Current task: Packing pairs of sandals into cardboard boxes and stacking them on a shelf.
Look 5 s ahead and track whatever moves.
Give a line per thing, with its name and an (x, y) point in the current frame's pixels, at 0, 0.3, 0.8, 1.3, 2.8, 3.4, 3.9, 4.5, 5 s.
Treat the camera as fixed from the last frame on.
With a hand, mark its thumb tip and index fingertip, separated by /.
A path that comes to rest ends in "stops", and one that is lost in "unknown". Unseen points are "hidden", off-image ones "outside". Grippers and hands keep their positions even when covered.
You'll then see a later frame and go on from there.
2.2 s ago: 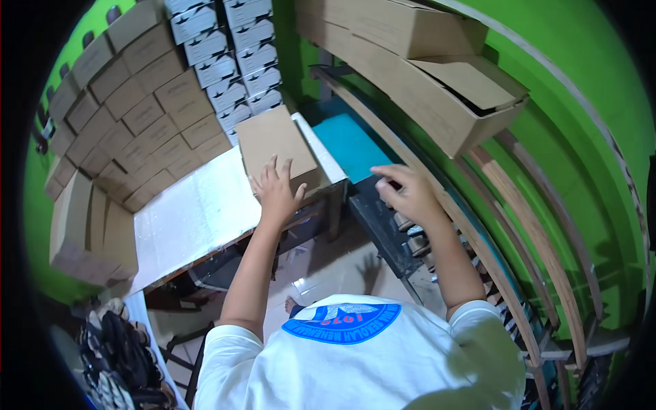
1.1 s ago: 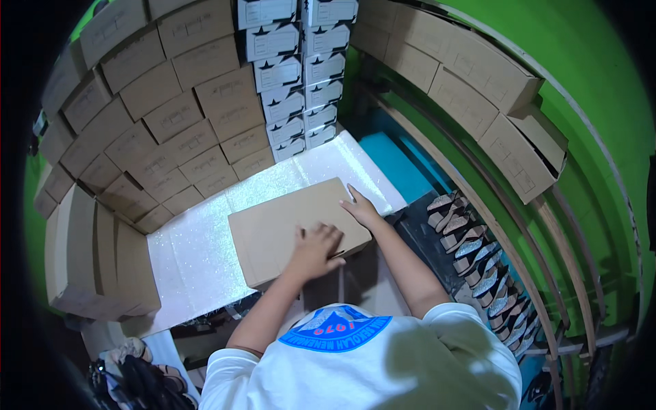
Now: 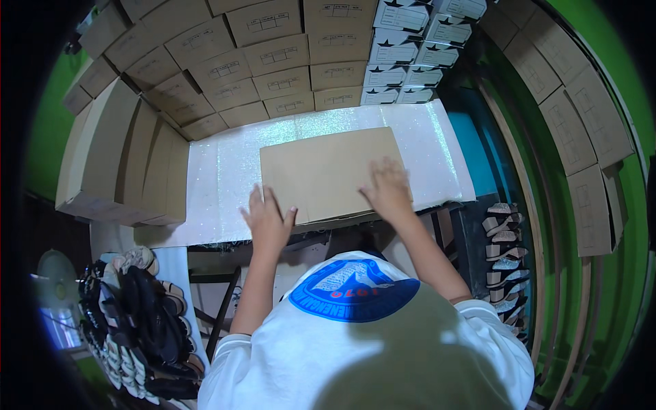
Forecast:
brown cardboard shoe box: (333, 176) (333, 175) (330, 173) (332, 156) (337, 207) (331, 153) (331, 183) (331, 175) (329, 172)
left hand: (288, 208)/(264, 187) (315, 197)/(302, 172) (279, 194)/(268, 183) (281, 199)/(262, 181) (271, 223)/(247, 203) (281, 194)/(265, 178) (256, 185)/(241, 170) (264, 202)/(255, 191) (279, 135)/(250, 112)
right hand: (360, 187)/(373, 162) (329, 194)/(329, 168) (385, 177)/(399, 152) (389, 181)/(403, 158) (409, 199)/(420, 177) (387, 176)/(396, 159) (406, 166)/(409, 149) (403, 188)/(407, 165) (365, 136)/(381, 102)

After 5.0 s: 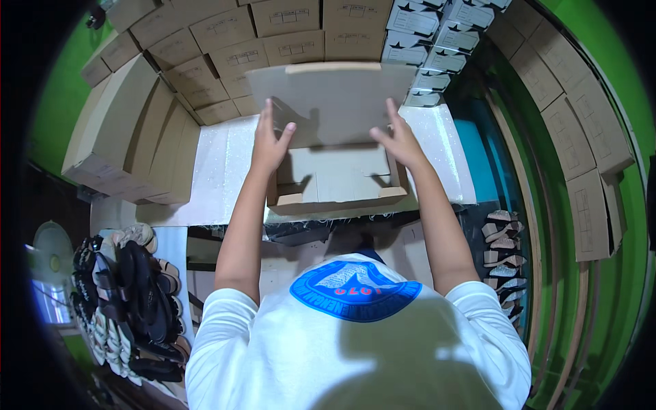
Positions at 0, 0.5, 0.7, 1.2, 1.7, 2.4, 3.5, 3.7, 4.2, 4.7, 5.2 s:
black sandal with brown straps: (108, 287) (108, 287) (108, 287) (108, 287) (108, 287) (108, 287) (108, 287) (108, 287) (108, 287) (119, 294) (117, 299)
left hand: (291, 122)/(265, 99) (277, 169)/(270, 143) (271, 169)/(261, 149) (279, 172)/(262, 153) (291, 210)/(292, 199) (302, 217)/(300, 197) (289, 355)/(284, 340) (246, 372)/(239, 357) (141, 338)/(127, 324) (122, 302)/(111, 289) (122, 312)/(109, 302)
right hand: (372, 130)/(390, 101) (395, 159)/(392, 141) (405, 157)/(407, 143) (395, 162)/(400, 150) (392, 198)/(387, 193) (387, 205)/(386, 196) (335, 337)/(331, 328) (287, 348)/(284, 339) (190, 354)/(182, 343) (135, 325)/(125, 307) (135, 320)/(127, 297)

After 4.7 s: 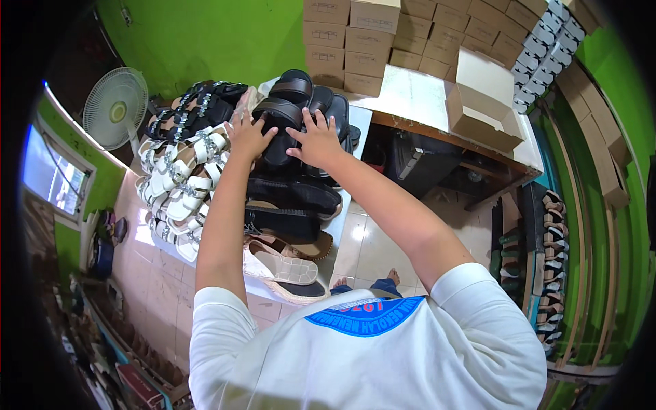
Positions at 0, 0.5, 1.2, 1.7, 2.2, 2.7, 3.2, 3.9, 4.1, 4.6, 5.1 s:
black sandal with brown straps: (284, 118) (292, 114) (445, 115) (497, 122) (491, 115) (473, 115) (476, 113) stops
black sandal with brown straps: (319, 106) (319, 106) (319, 106) (319, 106) (319, 106) (319, 106) (319, 106) (319, 106) (319, 106) (319, 106) (291, 122)
left hand: (274, 130)/(262, 115) (287, 128)/(273, 112) (446, 124)/(438, 105) (503, 124)/(496, 110) (506, 118)/(493, 107) (503, 126)/(487, 124) (493, 131)/(480, 124) unknown
right hand: (289, 151)/(289, 129) (298, 144)/(313, 116) (454, 145)/(459, 121) (511, 133)/(503, 127) (502, 101)/(494, 111) (481, 110)/(479, 114) (484, 120)/(487, 111) (478, 165)/(482, 144) (465, 172)/(467, 150) (385, 159)/(383, 135) (312, 130)/(308, 119)

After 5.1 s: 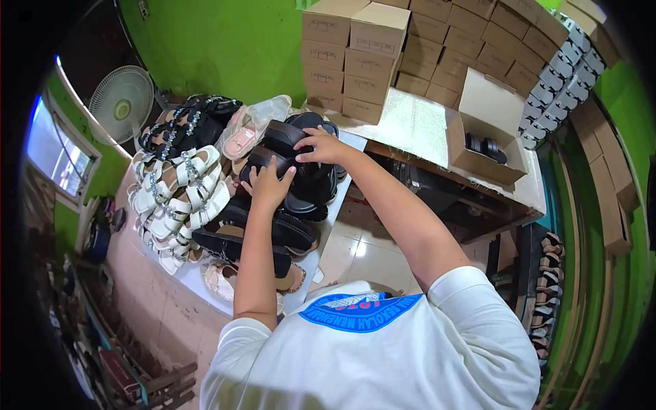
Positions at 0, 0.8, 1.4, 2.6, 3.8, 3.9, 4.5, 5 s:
black sandal with brown straps: (275, 151) (430, 160) (506, 151) (478, 164) stops
left hand: (295, 170)/(273, 157) (419, 164)/(411, 127) (494, 157)/(497, 128) (475, 162)/(468, 157) (464, 166)/(451, 133) (461, 167)/(451, 133) (456, 151)/(449, 129) (455, 152)/(451, 129)
right hand: (297, 161)/(295, 148) (455, 158)/(455, 138) (521, 153)/(523, 141) (489, 168)/(494, 170) (509, 180)/(506, 160) (508, 179)/(506, 160) (506, 177)/(506, 163) (503, 108)/(508, 94)

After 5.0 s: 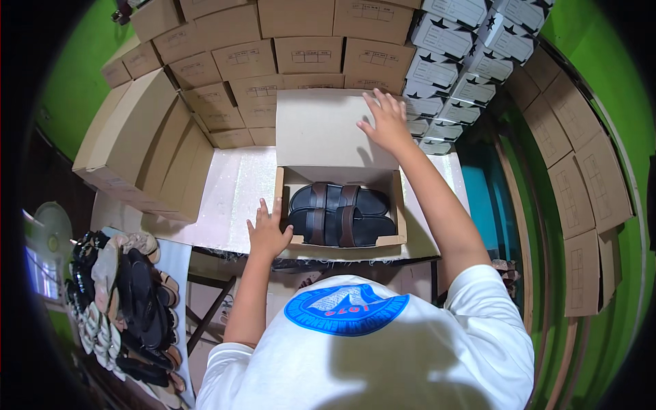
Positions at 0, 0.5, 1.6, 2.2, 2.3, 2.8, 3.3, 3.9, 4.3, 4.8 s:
brown cardboard shoe box: (339, 195) (339, 195) (339, 207) (339, 207) (338, 205) (337, 198) (331, 182) (337, 175) (339, 178) (355, 198)
left hand: (290, 228)/(277, 196) (293, 227)/(277, 197) (322, 249)/(319, 219) (299, 246)/(284, 217) (298, 244)/(283, 215) (297, 204)/(281, 184) (299, 164)/(282, 159) (291, 209)/(303, 147) (287, 207)/(302, 151) (298, 235)/(314, 187)
right hand: (361, 124)/(367, 96) (352, 102)/(360, 95) (339, 250)/(334, 230) (380, 248)/(392, 222) (379, 247)/(391, 221) (389, 208)/(402, 190) (385, 215)/(371, 169) (386, 200)/(369, 157) (384, 203)/(370, 162) (397, 223)/(384, 188)

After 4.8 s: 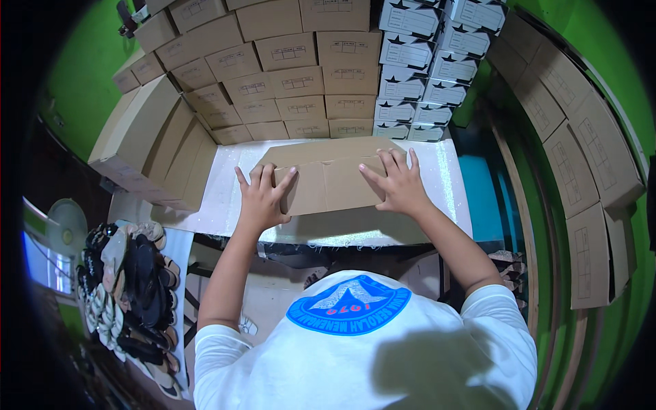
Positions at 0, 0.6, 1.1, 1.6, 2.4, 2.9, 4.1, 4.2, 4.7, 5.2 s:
brown cardboard shoe box: (330, 176) (375, 219) (494, 340) (616, 339) (623, 319) (629, 286) (630, 249) (628, 241) (625, 235) (625, 235)
left hand: (285, 217)/(294, 169) (307, 263)/(328, 244) (369, 349)/(414, 382) unknown
right hand: (382, 205)/(363, 167) (440, 258)/(438, 241) (522, 344)/(539, 357) unknown

